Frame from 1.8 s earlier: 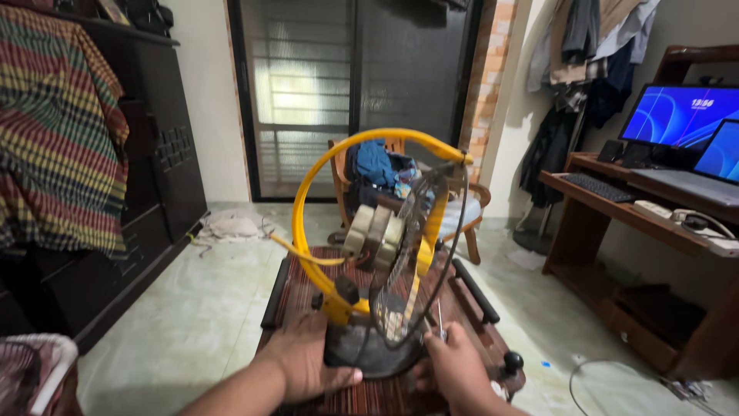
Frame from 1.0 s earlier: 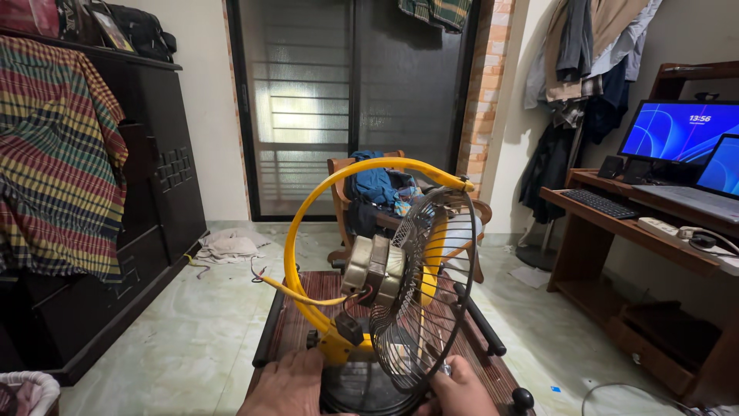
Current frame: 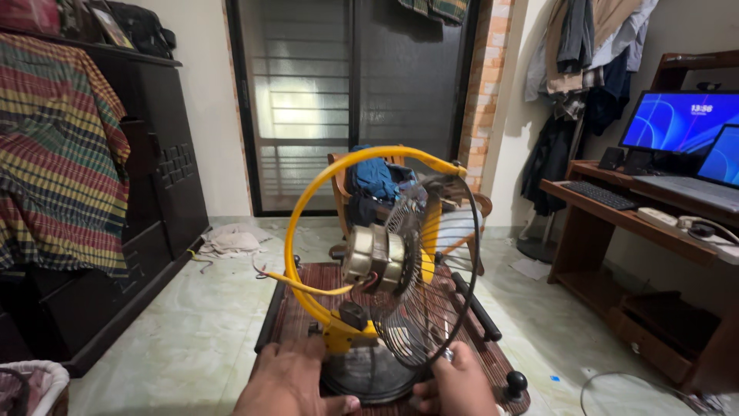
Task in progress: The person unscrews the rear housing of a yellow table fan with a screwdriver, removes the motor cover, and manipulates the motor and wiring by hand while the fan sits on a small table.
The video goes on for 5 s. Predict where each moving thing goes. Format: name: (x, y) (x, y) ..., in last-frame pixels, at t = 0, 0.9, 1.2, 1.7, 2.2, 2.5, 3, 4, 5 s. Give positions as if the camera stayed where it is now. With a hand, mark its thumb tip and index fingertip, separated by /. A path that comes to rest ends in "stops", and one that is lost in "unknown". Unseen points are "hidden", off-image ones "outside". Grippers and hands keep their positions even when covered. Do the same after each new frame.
yellow table fan: (379, 260) (374, 257) (373, 260) (372, 264) (352, 273) (336, 279) (305, 293) (280, 305) (276, 305)
screwdriver with clear handle: (447, 352) (433, 349) (431, 350) (429, 353) (413, 372) (401, 381) (374, 400) outside (352, 392)
left hand: (348, 407)/(317, 344) (333, 350)/(292, 314) (334, 328)/(322, 300) (326, 338)/(322, 310) (308, 357)/(296, 342) (291, 370)/(273, 364) (258, 399)/(242, 390) outside/(222, 396) outside
right hand: (432, 352)/(432, 350) (416, 344)/(415, 342) (410, 338)/(409, 335) (409, 344)/(408, 345) (392, 371)/(395, 368) (383, 379)/(386, 384) (355, 403)/(359, 403) (334, 414)/outside (334, 397)/(338, 404)

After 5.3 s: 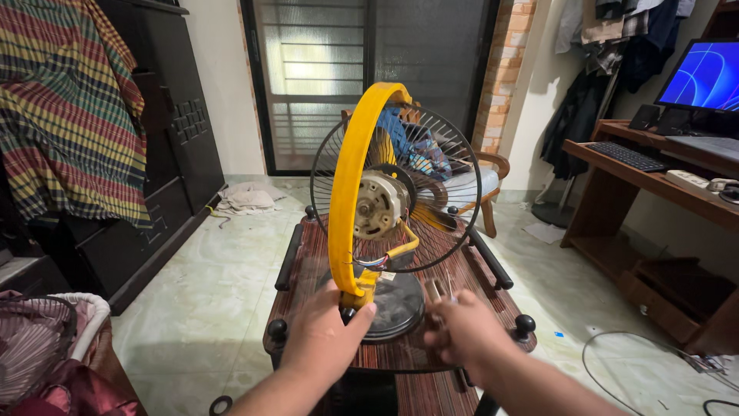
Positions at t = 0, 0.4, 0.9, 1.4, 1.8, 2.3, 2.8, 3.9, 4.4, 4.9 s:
yellow table fan: (380, 205) (373, 204) (375, 202) (387, 203) (399, 210) (409, 210) (405, 218) stops
screwdriver with clear handle: (451, 296) (439, 309) (484, 232) (481, 215) (486, 223) (493, 236) (526, 268) (475, 291) (456, 307) (443, 343)
U-shaped metal bracket: (434, 292) (424, 302) (470, 219) (467, 209) (471, 214) (475, 222) (488, 248) (425, 293) (425, 284) (416, 320)
left hand: (369, 308)/(353, 291) (365, 310)/(353, 294) (356, 277)/(330, 224) (346, 280)/(327, 228) (334, 272)/(311, 222) (311, 243)/(298, 199) (296, 265)/(257, 248) (403, 281)/(412, 281) (416, 289)/(424, 288) (399, 306)/(425, 320)
right hand: (438, 303)/(435, 306) (422, 315)/(423, 320) (465, 232)/(470, 230) (462, 214)/(467, 215) (471, 223)/(468, 224) (479, 234)/(474, 235) (500, 275)/(493, 269) (451, 296)/(456, 295) (425, 308)/(438, 296) (415, 350)/(428, 350)

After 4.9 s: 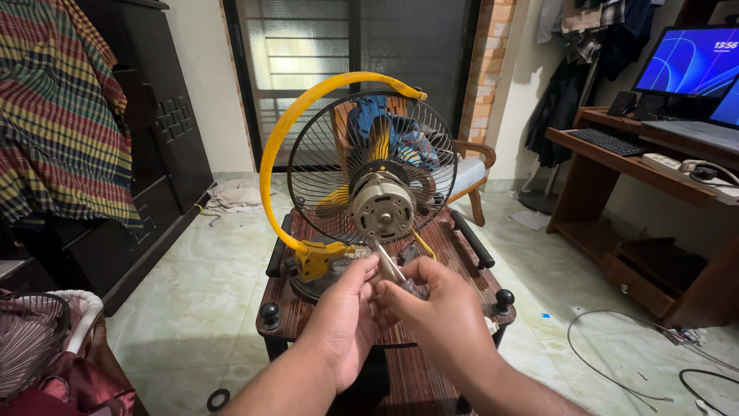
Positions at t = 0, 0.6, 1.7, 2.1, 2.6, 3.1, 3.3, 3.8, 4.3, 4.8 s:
screwdriver with clear handle: (403, 278) (404, 277) (410, 261) (405, 252) (407, 243) (405, 243) (409, 244) (406, 246) (500, 249) (494, 287)
U-shaped metal bracket: (385, 266) (385, 264) (390, 265) (391, 244) (388, 231) (387, 233) (389, 234) (388, 234) (353, 314) (366, 320)
left hand: (371, 257)/(392, 267) (368, 253)/(393, 259) (381, 257)/(396, 269) (376, 247)/(389, 260) (374, 237)/(392, 239) (370, 240)/(390, 245) (374, 241)/(391, 244) (378, 241)/(392, 246) (340, 304)/(348, 317) (355, 312)/(345, 309)
right hand: (383, 284)/(393, 286) (387, 280)/(404, 261) (396, 266)/(409, 237) (393, 259)/(405, 228) (394, 252)/(405, 221) (395, 253)/(403, 230) (397, 251)/(405, 228) (399, 256)/(402, 232) (485, 258)/(479, 259) (484, 301)/(481, 295)

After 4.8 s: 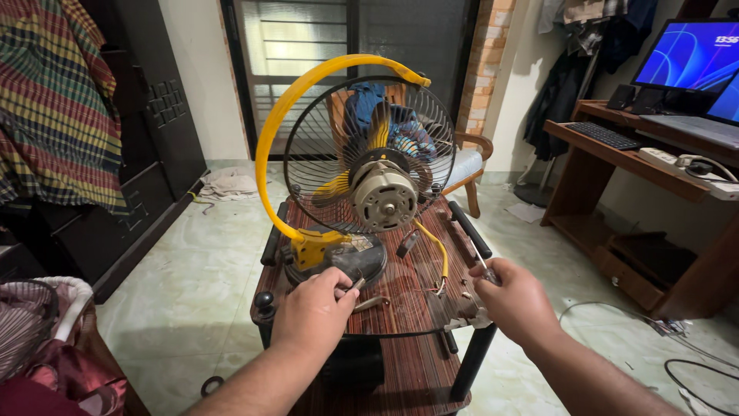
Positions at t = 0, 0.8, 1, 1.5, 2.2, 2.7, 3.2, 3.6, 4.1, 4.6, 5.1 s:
screwdriver with clear handle: (487, 270) (457, 273) (465, 275) (510, 273) (510, 276) (506, 277) (506, 276) (506, 279) (502, 278) (497, 273) (478, 270)
left hand: (356, 292)/(346, 289) (416, 259)/(393, 250) (416, 253)/(413, 253) (410, 247)/(389, 244) (414, 243)/(397, 247) (415, 233)/(413, 254) (405, 236)/(406, 250) (414, 259)/(407, 253) (413, 240)/(413, 244) (387, 222)/(399, 238) (387, 210)/(381, 233)
right hand: (477, 283)/(476, 278) (451, 285)/(454, 274) (457, 282)/(456, 273) (490, 282)/(491, 270) (491, 285)/(492, 272) (488, 287)/(487, 273) (489, 286)/(486, 273) (489, 290)/(486, 275) (486, 290)/(483, 275) (481, 287)/(478, 271) (463, 278)/(461, 266)

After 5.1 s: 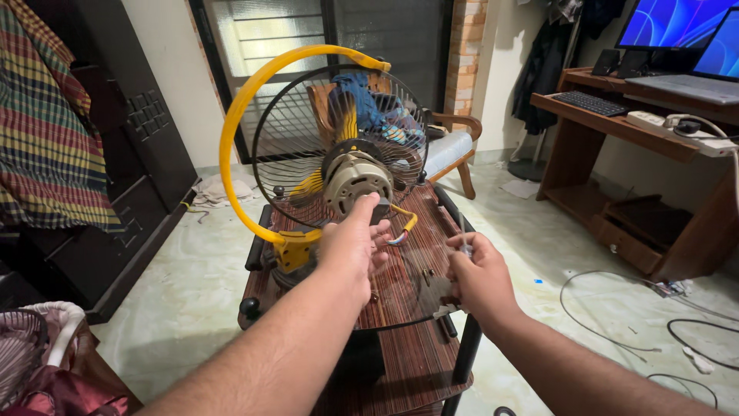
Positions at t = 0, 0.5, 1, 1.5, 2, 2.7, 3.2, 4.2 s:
yellow table fan: (350, 177) (344, 177) (342, 183) (340, 185) (339, 186) (334, 186) (333, 185) (327, 187)
screwdriver with clear handle: (465, 246) (408, 219) (399, 214) (394, 212) (393, 212) (388, 215) (382, 212) (379, 211)
left hand: (372, 197)/(369, 219) (365, 190)/(361, 214) (368, 204)/(365, 221) (360, 216)/(310, 185) (363, 231)/(331, 164) (356, 225)/(326, 169) (367, 221)/(323, 169) (356, 205)/(316, 179)
right hand: (451, 254)/(449, 244) (390, 218)/(393, 212) (375, 213)/(382, 211) (371, 212)/(377, 209) (372, 214)/(377, 209) (365, 214)/(371, 211) (369, 211)/(372, 218) (360, 214)/(367, 220)

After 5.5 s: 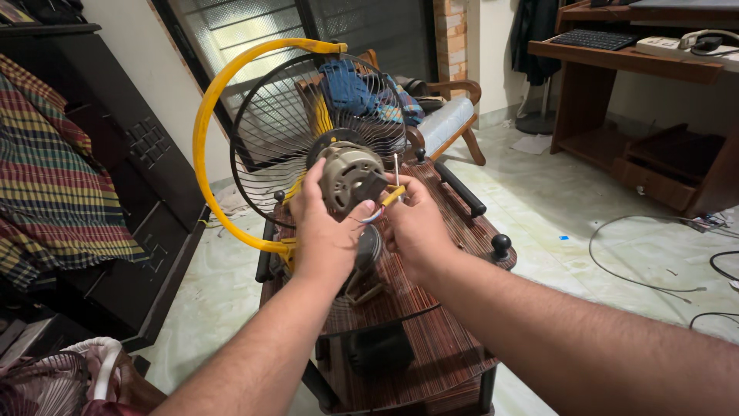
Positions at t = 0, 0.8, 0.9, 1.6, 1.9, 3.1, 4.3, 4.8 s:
screwdriver with clear handle: (397, 187) (387, 185) (392, 183) (396, 182) (397, 184) (397, 184) (396, 188) (488, 184)
left hand: (371, 207)/(318, 159) (346, 193)/(315, 159) (347, 191)/(318, 158) (356, 184)/(324, 160) (356, 186)/(325, 163) (362, 192)/(322, 162) (361, 183)/(323, 163) (370, 180)/(330, 159)
right hand: (382, 193)/(383, 182) (367, 189)/(375, 176) (369, 186)/(376, 177) (373, 189)/(383, 177) (376, 194)/(382, 176) (373, 189)/(381, 179) (378, 193)/(382, 175) (482, 193)/(486, 191)

